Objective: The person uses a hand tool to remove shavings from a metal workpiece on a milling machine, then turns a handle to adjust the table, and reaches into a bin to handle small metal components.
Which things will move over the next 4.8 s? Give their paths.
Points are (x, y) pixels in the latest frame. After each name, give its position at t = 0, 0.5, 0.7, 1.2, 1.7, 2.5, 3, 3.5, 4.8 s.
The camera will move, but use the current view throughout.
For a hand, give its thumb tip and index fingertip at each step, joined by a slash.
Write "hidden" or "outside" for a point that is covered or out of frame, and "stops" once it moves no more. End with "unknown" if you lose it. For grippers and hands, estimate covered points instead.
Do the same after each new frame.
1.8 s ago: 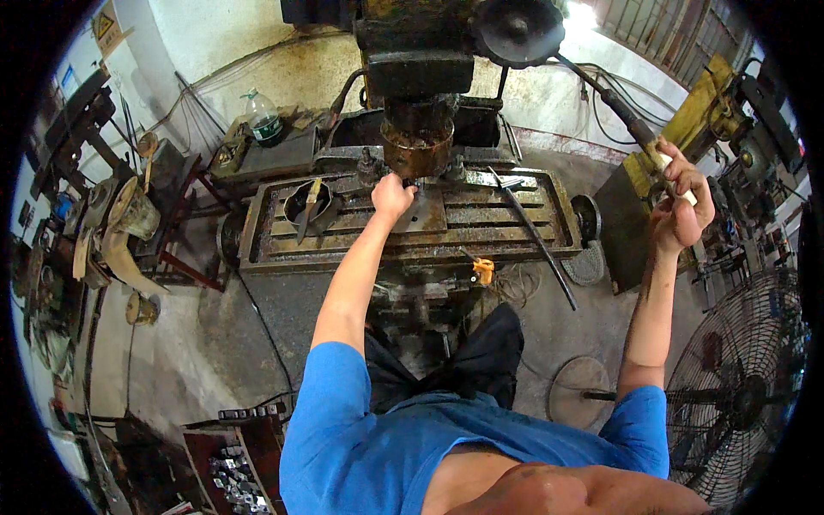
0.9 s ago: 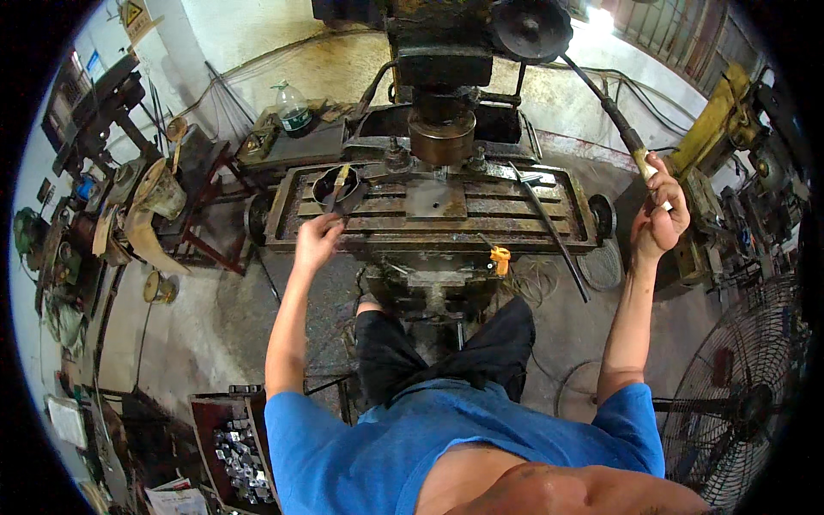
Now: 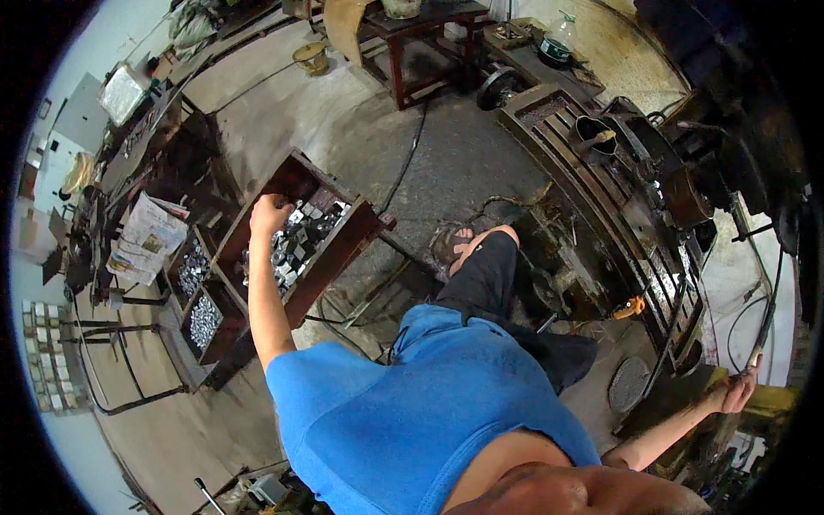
long feed lever with pale grip: (765, 322) (776, 331) (790, 320) hidden hidden hidden hidden hidden hidden
orange air blow gun: (631, 308) (631, 308) (631, 308) (631, 308) (631, 308) (647, 328) (526, 252) (637, 279) (672, 309)
small metal block: hidden hidden hidden hidden (268, 170) (416, 149) (461, 181) (443, 172) (641, 213)
left hand: (290, 206)/(281, 200) (298, 213)/(297, 198) (295, 201)/(293, 192) (291, 207)/(291, 202) (287, 175)/(275, 164) (426, 164)/(420, 142) (463, 191)/(461, 172) (450, 185)/(445, 170) (637, 223)/(638, 210)
right hand: (746, 383)/(748, 374) (755, 385)/(762, 372) (756, 386)/(759, 378) (779, 390)/(780, 381) unknown

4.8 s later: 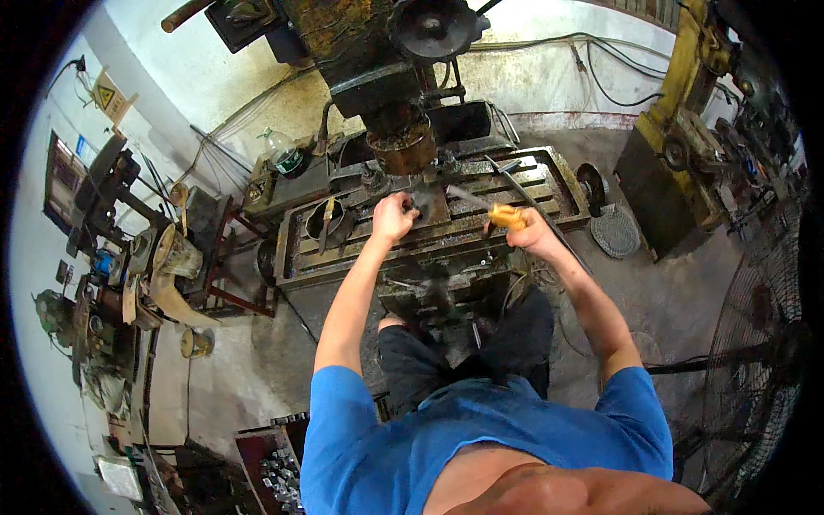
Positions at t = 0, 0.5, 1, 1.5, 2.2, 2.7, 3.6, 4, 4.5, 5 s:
long feed lever with pale grip: (489, 6) (489, 6) (489, 6) (553, 35) (558, 67) (562, 69) (565, 73) (575, 73) (571, 74) (571, 80)
orange air blow gun: (505, 216) (493, 256) stops
small oil brush: (326, 223) (326, 223) (326, 223) (326, 223) (326, 223) (326, 223) (326, 223) (327, 222) (375, 209) (404, 197)
small metal block: (408, 206) (413, 206) (416, 188) (417, 186) (415, 186) (415, 187) (412, 187) hidden hidden hidden
left hand: (416, 215)/(405, 208) (414, 210)/(412, 200) (417, 195)/(408, 189) (421, 191)/(406, 195) (420, 191)/(407, 196) (422, 192)/(405, 196) (414, 193)/(403, 192) (329, 236)/(314, 222) (359, 224)/(361, 220) (394, 199)/(393, 195)
right hand: (508, 241)/(495, 228) (503, 263)/(508, 260) (572, 208)/(559, 181) (667, 87)/(650, 56) (636, 130)/(638, 121) (632, 129)/(635, 122) (625, 136)/(630, 129) (628, 140)/(631, 130) (624, 144)/(627, 133) (621, 153)/(625, 148)

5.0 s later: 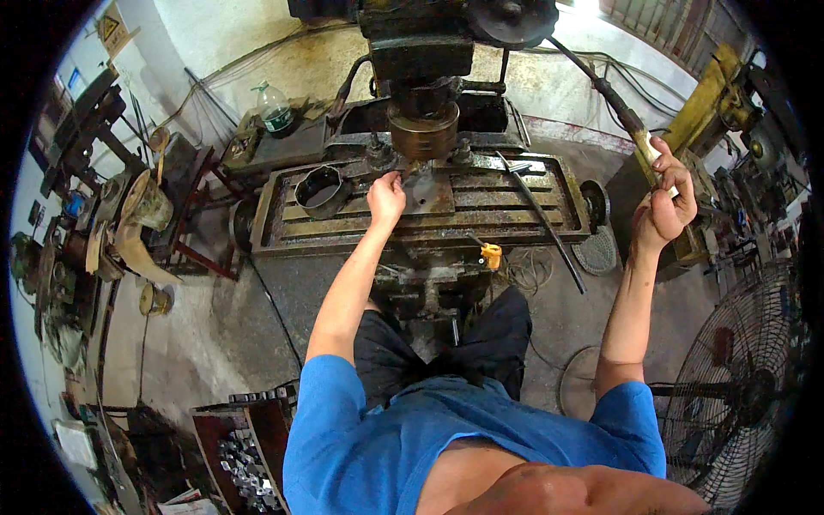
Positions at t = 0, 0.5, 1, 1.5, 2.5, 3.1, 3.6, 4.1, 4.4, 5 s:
long feed lever with pale grip: (615, 103) (608, 108) (604, 118) (629, 106) hidden (563, 10) stops
orange air blow gun: (491, 254) (491, 254) (491, 254) (491, 254) (491, 254) (491, 254) (514, 252) (350, 349) (400, 314) (474, 215)
small oil brush: (407, 176) (339, 180) (325, 184) stops
small metal block: hidden hidden hidden hidden hidden (205, 421) (229, 347) (278, 328) (265, 337) (312, 295)
left hand: (397, 177)/(396, 172) (328, 194)/(328, 188) (324, 209)/(314, 192) (201, 371)/(190, 366) (259, 410)/(252, 410) (193, 415)/(195, 414) (213, 345)/(221, 344) (263, 324)/(268, 321) (257, 337)/(261, 335) (305, 291)/(308, 296)
right hand: (660, 190)/(662, 186) (647, 199)/(650, 196) (633, 201)/(635, 203) (669, 178)/(662, 160) unknown

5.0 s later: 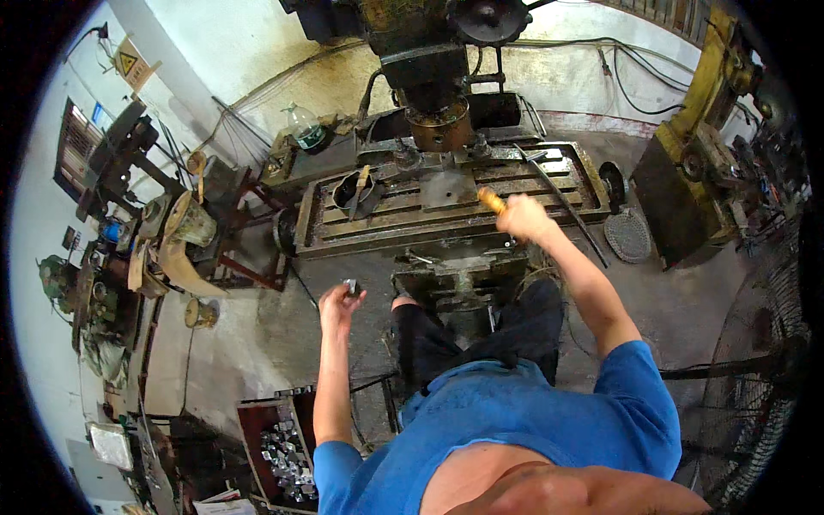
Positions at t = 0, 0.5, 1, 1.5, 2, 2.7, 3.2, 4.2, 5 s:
long feed lever with pale grip: (541, 4) (541, 4) (541, 4) (541, 4) (604, 39) (600, 67) (603, 78) (603, 75) (606, 71)
orange air blow gun: (492, 201) (544, 194) (516, 239) stops
small metal block: (352, 288) (442, 183) (444, 183) (443, 166) (439, 167) (439, 166) (355, 238) hidden hidden
left hand: (345, 284)/(347, 289) (443, 192)/(441, 183) (444, 189)/(444, 179) (444, 173)/(434, 167) (444, 172)/(433, 169) (447, 173)/(430, 174) (365, 238)/(364, 227) (291, 414)/(287, 408) (268, 424)/(270, 424)
right hand: (504, 223)/(510, 225) (541, 229)/(520, 214) (523, 247)/(526, 241) (586, 208)/(579, 186) (685, 86)/(673, 59) (659, 132)/(658, 127) (658, 148)/(652, 135) (642, 139)/(636, 123) (653, 136)/(642, 110)

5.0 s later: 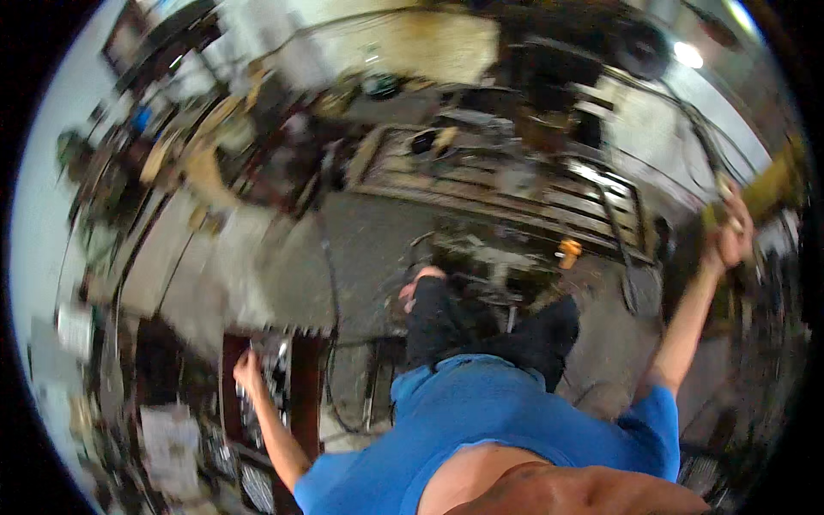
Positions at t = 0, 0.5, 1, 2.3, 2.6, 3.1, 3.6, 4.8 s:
long feed lever with pale grip: (708, 148) (724, 140) (739, 95) hidden hidden (727, 74) (727, 74) (716, 140)
orange air blow gun: (569, 252) (569, 252) (569, 252) (549, 199) (551, 209) (580, 247) (574, 238) (570, 252)
small metal block: (250, 353) (290, 254) (324, 230) (340, 236) (375, 233) (511, 178) (521, 176) (522, 159)
left hand: (254, 349)/(255, 350) (273, 260)/(281, 261) (310, 224)/(317, 218) (330, 222)/(336, 227) (369, 217)/(378, 222) (517, 186)/(510, 170) (519, 183)/(519, 168) (524, 168)/(512, 162)
right hand: (727, 223)/(727, 197) (752, 193)/(750, 180) unknown

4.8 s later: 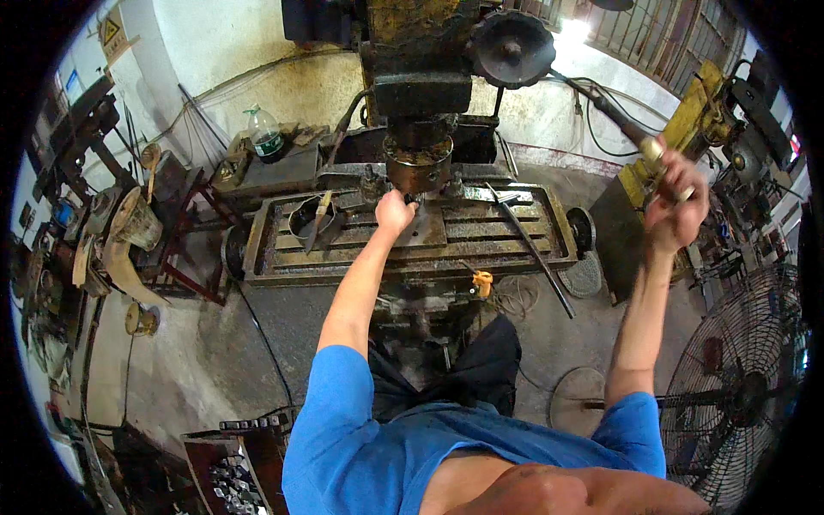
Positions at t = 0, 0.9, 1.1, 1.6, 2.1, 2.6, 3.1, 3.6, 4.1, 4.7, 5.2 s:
long feed lever with pale grip: (618, 118) (609, 133) (606, 127) (604, 126) (599, 137) (593, 144) (590, 139) (628, 129) (643, 115) (640, 84) (633, 70)
small oil brush: (318, 219) (323, 210) (318, 213) (390, 200) (401, 208) (378, 215) (320, 212) stops
left hand: (415, 208)/(401, 204) (336, 222)/(321, 202) (318, 238)/(307, 221) (381, 205)/(380, 202) (387, 211)/(387, 207) (355, 225)/(356, 221) (320, 239)/(312, 222) (208, 417)/(196, 411) (243, 447)/(235, 443) (237, 440)/(228, 435) (181, 451)/(186, 446)
right hand: (683, 196)/(679, 183) (654, 222)/(659, 216) (653, 216)/(659, 209) (652, 219)/(657, 213) (642, 227)/(645, 225) (629, 234)/(632, 234) (628, 231)/(630, 233) (664, 195)/(657, 179) (680, 170)/(671, 152) (704, 118)/(694, 102) (513, 295)/(508, 282)

